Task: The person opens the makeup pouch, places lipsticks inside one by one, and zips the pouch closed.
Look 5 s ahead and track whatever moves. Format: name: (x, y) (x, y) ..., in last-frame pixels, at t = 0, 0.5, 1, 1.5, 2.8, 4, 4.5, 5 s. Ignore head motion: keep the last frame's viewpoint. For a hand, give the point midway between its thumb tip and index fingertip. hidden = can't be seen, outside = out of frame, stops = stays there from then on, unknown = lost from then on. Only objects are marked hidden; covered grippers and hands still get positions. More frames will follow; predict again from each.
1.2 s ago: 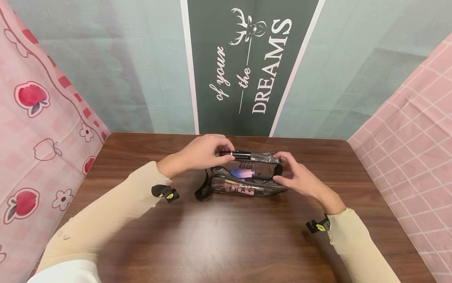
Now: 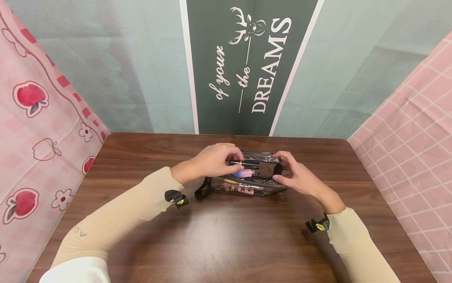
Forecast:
right hand: (280, 168) (280, 168) (280, 167) (280, 166) (289, 166) (283, 182) (291, 179) (292, 176)

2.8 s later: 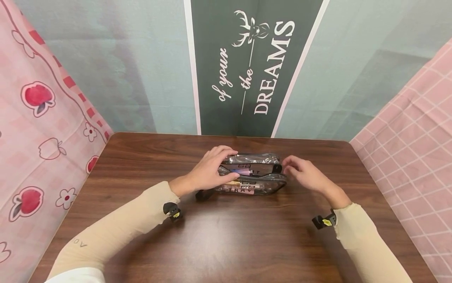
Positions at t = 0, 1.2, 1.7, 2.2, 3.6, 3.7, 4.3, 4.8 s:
right hand: (291, 168) (285, 183) (292, 181) (294, 178) (294, 170) (292, 170) (283, 168) (274, 167)

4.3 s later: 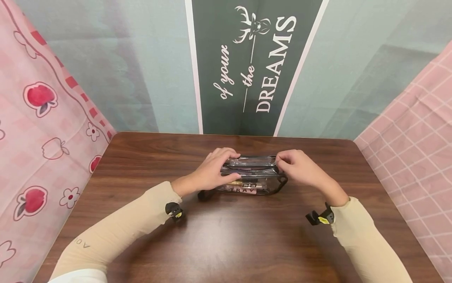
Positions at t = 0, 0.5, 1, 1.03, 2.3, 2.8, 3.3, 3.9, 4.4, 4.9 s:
left hand: (244, 167) (244, 167) (244, 167) (244, 167) (244, 168) (244, 168) (244, 167) (249, 162) (253, 172) (257, 169)
right hand: (286, 166) (276, 165) (259, 168) (258, 168) (265, 167) (272, 159) stops

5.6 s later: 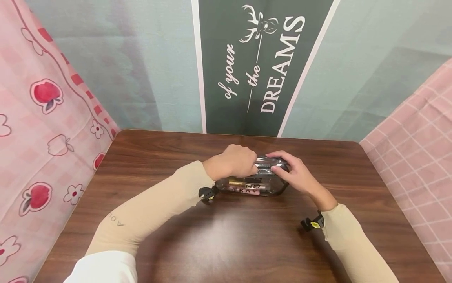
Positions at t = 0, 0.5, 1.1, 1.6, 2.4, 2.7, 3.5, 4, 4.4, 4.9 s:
left hand: (256, 169) (251, 167) (249, 162) (248, 159) (240, 159) (234, 158) (216, 161) (212, 163) (207, 167) (206, 173)

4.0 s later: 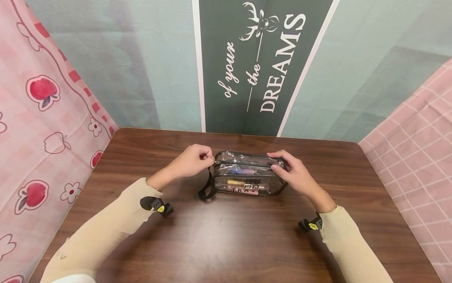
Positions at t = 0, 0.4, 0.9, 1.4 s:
left hand: (211, 162) (206, 166) (205, 173) (206, 177)

